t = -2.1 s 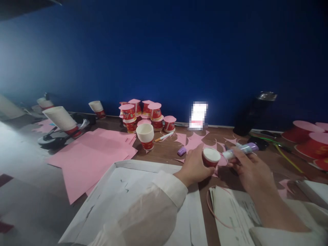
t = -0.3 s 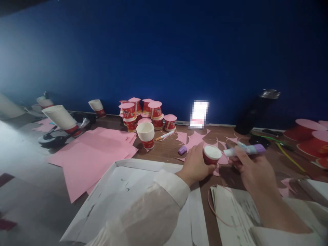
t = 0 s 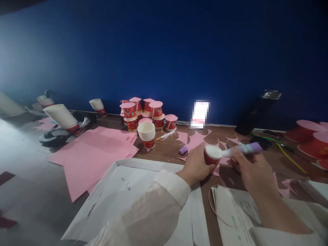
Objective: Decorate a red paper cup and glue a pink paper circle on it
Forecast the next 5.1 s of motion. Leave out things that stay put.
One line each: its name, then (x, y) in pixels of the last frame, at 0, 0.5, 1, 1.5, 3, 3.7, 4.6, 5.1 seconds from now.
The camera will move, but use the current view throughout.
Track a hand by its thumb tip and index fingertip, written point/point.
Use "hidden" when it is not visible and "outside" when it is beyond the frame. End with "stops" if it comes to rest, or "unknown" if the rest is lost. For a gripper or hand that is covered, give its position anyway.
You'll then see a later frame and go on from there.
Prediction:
small red paper cup: (213, 155) (212, 156) (213, 156) (213, 156) (212, 155) (211, 152) (208, 149) (211, 154)
purple and white glue stick: (242, 150) (245, 150) (240, 150) (239, 152) hidden (224, 157) (260, 155) (272, 155)
left hand: (218, 165)/(214, 151) (224, 173)/(205, 140) (220, 167)/(210, 145) (219, 167)/(211, 146) (219, 165)/(208, 146) (221, 162)/(213, 146) (214, 158)/(204, 137) (216, 165)/(211, 146)

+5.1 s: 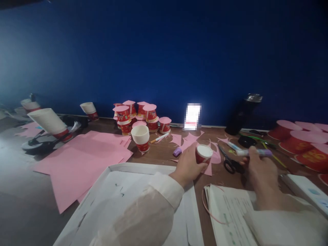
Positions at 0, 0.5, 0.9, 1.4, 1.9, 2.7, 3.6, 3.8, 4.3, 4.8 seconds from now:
purple and white glue stick: (255, 153) (245, 152) (250, 148) stops
pink paper circle: (215, 156) (215, 156) (215, 156) (213, 157) (213, 156) (211, 155) (225, 149) (229, 148) (216, 148) (193, 135)
left hand: (208, 165)/(203, 147) (206, 163)/(199, 144) (204, 162)/(196, 142) (204, 161)/(195, 142) (204, 161)/(194, 141) (204, 161)/(194, 141) (212, 165)/(199, 141) (216, 161)/(202, 140) (215, 164)/(216, 150) (191, 135)/(187, 139)
right hand: (250, 145)/(246, 156) (241, 151)/(251, 155) (210, 162)/(209, 148) (210, 160)/(210, 145) (209, 158)/(212, 146) (207, 158)/(212, 145) unknown

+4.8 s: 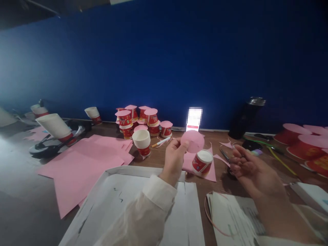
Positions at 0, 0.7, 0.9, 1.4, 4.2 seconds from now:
pink paper circle: (193, 141) (204, 152) (205, 152) (205, 155) (204, 155)
left hand: (191, 140)/(188, 143) (198, 145)/(193, 148) (197, 147)/(194, 150) (196, 149)/(195, 151) unknown
right hand: (242, 148)/(238, 145) (219, 153)/(218, 156) (217, 154)/(216, 157) (214, 153)/(213, 155) (211, 151)/(205, 146)

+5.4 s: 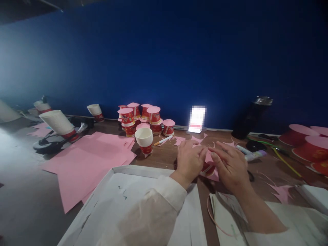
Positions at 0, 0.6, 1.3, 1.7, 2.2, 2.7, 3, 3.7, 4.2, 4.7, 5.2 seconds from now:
left hand: (206, 148)/(205, 150) (207, 150)/(206, 152) (204, 154)/(207, 153) (205, 154)/(206, 155) (211, 153)/(210, 151) (210, 152)/(209, 150) (209, 153)/(209, 151) (207, 153)/(208, 150) (211, 155)/(209, 144) (215, 158)/(209, 143) (214, 158)/(208, 143)
right hand: (213, 154)/(209, 148) (213, 155)/(210, 148) (220, 159)/(214, 149) (219, 158)/(214, 150) (213, 156)/(209, 148) (212, 156)/(208, 148) (216, 156)/(208, 148) (211, 159)/(208, 148) (229, 152)/(233, 142) (218, 156)/(219, 148) (223, 157)/(222, 155)

